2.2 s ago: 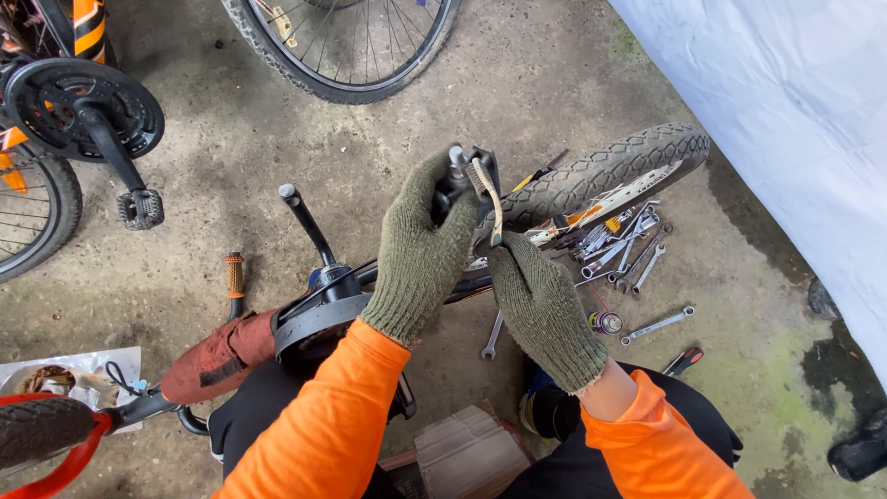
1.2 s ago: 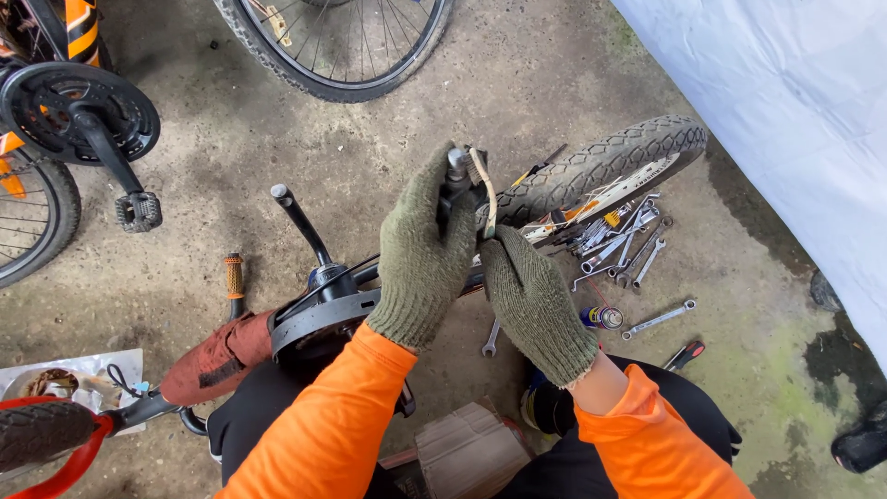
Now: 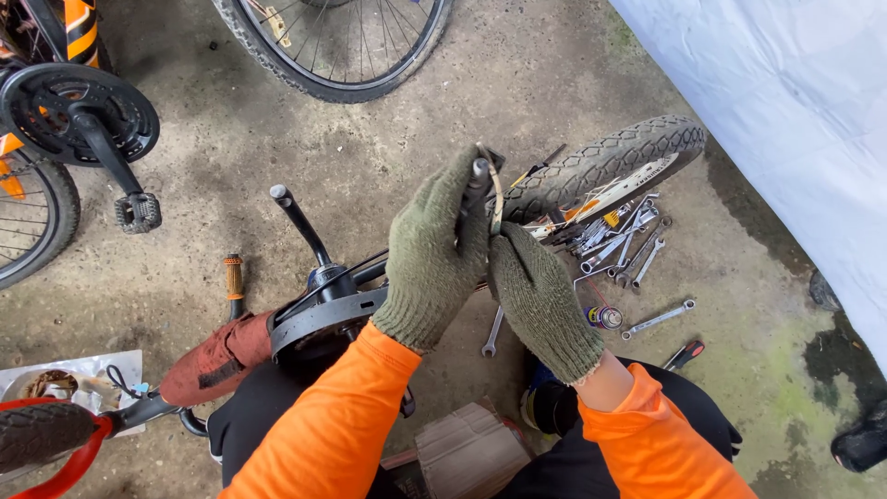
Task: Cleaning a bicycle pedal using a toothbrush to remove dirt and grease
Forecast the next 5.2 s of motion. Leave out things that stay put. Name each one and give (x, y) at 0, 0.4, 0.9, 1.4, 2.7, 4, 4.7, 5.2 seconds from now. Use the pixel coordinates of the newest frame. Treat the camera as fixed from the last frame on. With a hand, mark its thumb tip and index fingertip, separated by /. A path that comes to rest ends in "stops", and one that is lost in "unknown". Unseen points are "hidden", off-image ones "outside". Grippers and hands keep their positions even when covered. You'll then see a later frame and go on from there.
black bicycle pedal: (474, 194) (465, 188) (463, 183) (466, 177) (477, 186) (467, 183) (470, 188) (464, 190)
left hand: (484, 191)/(480, 143) (470, 190)/(460, 138) (481, 189)/(456, 136) (477, 191)/(465, 128) (489, 197)/(481, 140) (480, 195)/(467, 139) stops
right hand: (494, 260)/(488, 240) (491, 261)/(487, 241) (497, 255)/(489, 232) (500, 263)/(494, 231) (511, 276)/(503, 234) (489, 258)/(477, 249) (494, 242)/(488, 234) (491, 246)/(485, 231)

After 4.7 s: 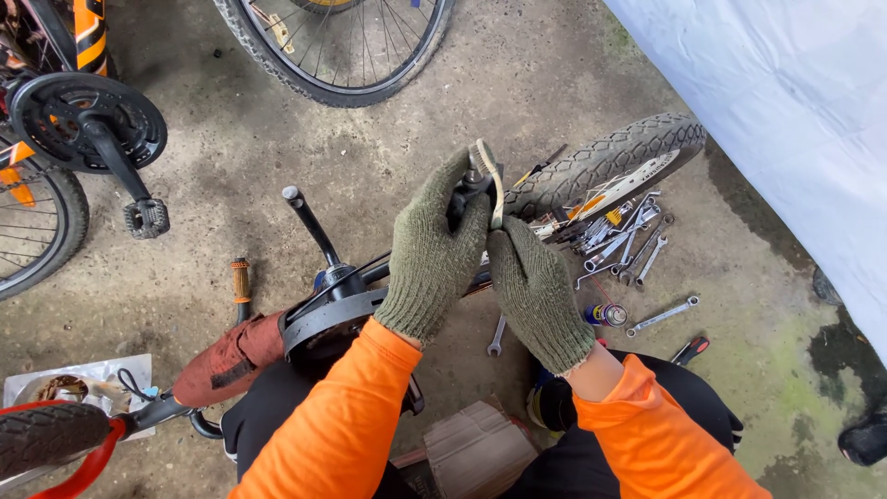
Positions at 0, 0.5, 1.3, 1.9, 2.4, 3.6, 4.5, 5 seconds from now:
left hand: (481, 202)/(466, 148) (478, 199)/(464, 150) (489, 200)/(469, 157) (480, 197)/(469, 157) (469, 188)/(457, 150) (471, 188)/(456, 143) (474, 191)/(465, 147) (465, 193)/(457, 146)
right hand: (493, 244)/(487, 237) (491, 248)/(484, 234) (495, 252)/(487, 235) (494, 254)/(485, 245) (484, 255)/(474, 242) (486, 251)/(478, 251) (486, 251)/(469, 247) (482, 268)/(477, 252)

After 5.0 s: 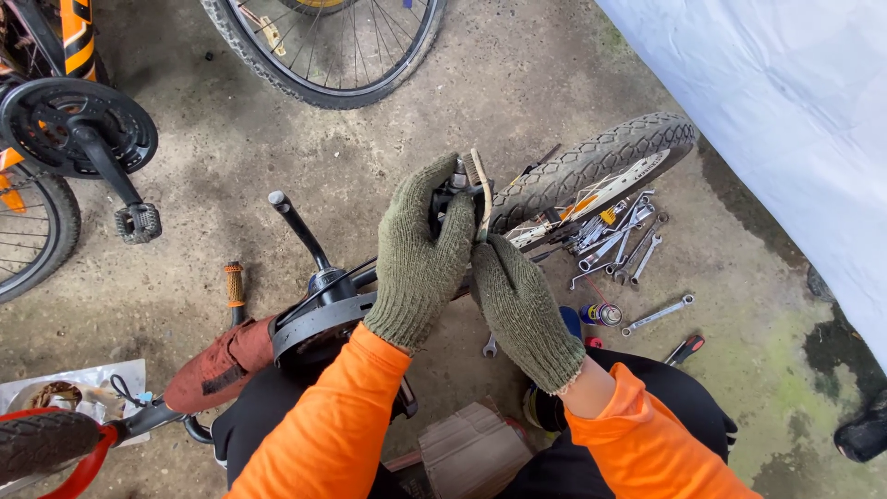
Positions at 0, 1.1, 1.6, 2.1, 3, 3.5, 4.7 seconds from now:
left hand: (460, 194)/(451, 147) (482, 204)/(473, 152) (469, 197)/(463, 147) (465, 199)/(459, 149) (455, 178)/(451, 156) (450, 181)/(451, 150) (450, 184)/(438, 136)
right hand: (478, 269)/(473, 253) (481, 256)/(462, 268) (480, 265)/(461, 279) (482, 259)/(464, 273) (472, 273)/(460, 247) (477, 259)/(456, 258) (477, 264)/(462, 259)

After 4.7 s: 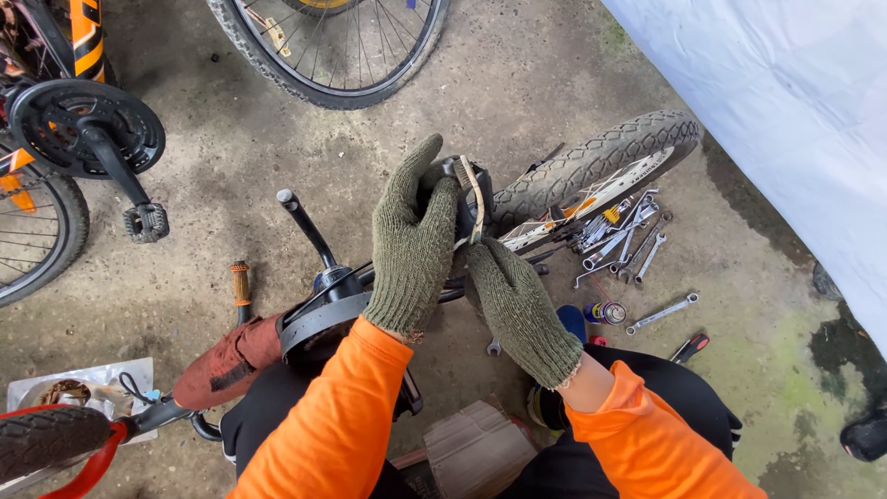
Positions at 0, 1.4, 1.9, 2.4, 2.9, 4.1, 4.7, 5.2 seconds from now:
white and green toothbrush: (480, 205) (482, 208) (480, 205) (465, 218) (475, 207) (472, 211) (482, 200) (482, 203)
left hand: (449, 185)/(437, 138) (453, 199)/(459, 156) (450, 190)/(455, 147) (426, 176)/(426, 140) (425, 178)/(423, 142) (435, 188)/(434, 148) (459, 194)/(458, 154) (458, 190)/(455, 149)
right hand: (476, 264)/(462, 260) (472, 265)/(458, 260) (470, 259)/(456, 263) (460, 278)/(447, 275) (468, 264)/(456, 260) (467, 267)/(453, 270) (473, 261)/(461, 264) (469, 273)/(465, 259)

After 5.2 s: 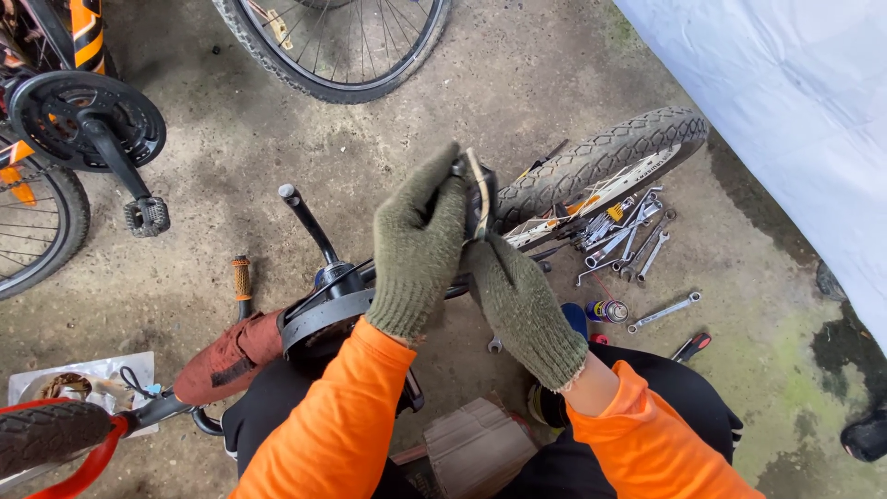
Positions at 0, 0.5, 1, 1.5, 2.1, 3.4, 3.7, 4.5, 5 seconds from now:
black bicycle pedal: (470, 201) (455, 197) (448, 194) (447, 196) (444, 190) (465, 196) (460, 201) stops
white and green toothbrush: (485, 200) (467, 214) (480, 204) (478, 205) (503, 186) (555, 165) (492, 195) (512, 195) (505, 194)
left hand: (462, 187)/(458, 144) (430, 174)/(426, 136) (433, 171)/(418, 131) (441, 183)/(416, 133) (443, 167)/(413, 127) (504, 217)/(487, 151) (500, 232)/(476, 160) (496, 230)/(467, 163) (499, 220)/(482, 170)
right hand: (471, 270)/(467, 256) (463, 272)/(452, 277) (473, 260)/(461, 256) (474, 261)/(465, 259) (485, 240)/(488, 213) (537, 222)/(519, 203) (512, 230)/(509, 203) (540, 236)/(538, 208) (527, 229)/(524, 205)

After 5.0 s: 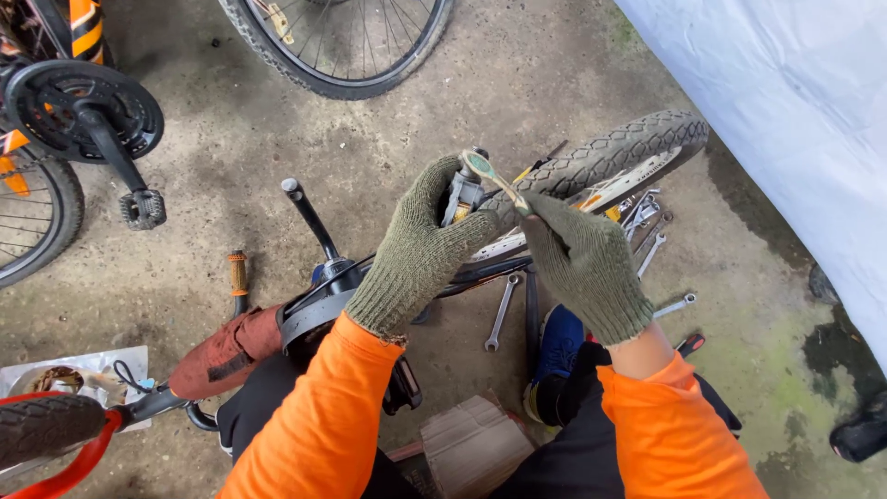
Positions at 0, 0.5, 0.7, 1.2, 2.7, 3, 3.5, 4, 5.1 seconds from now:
white and green toothbrush: (509, 190) (503, 180) (526, 167) (503, 193) (500, 186) (505, 179) (514, 184) (504, 193) (537, 157)
left hand: (504, 215)/(486, 166) (507, 218)/(484, 178) (499, 224)/(479, 176) (479, 222)/(451, 147) (481, 199)/(454, 157) (483, 193)/(461, 157) (491, 213)/(467, 168) (500, 221)/(475, 167) (512, 227)/(469, 159)
right hand: (530, 225)/(527, 202) (525, 217)/(526, 190) (542, 205)/(533, 187) (525, 226)/(522, 199) (511, 222)/(517, 199) (513, 217)/(518, 198) (526, 210)/(522, 191) (528, 225)/(524, 199) (548, 192)/(550, 180)

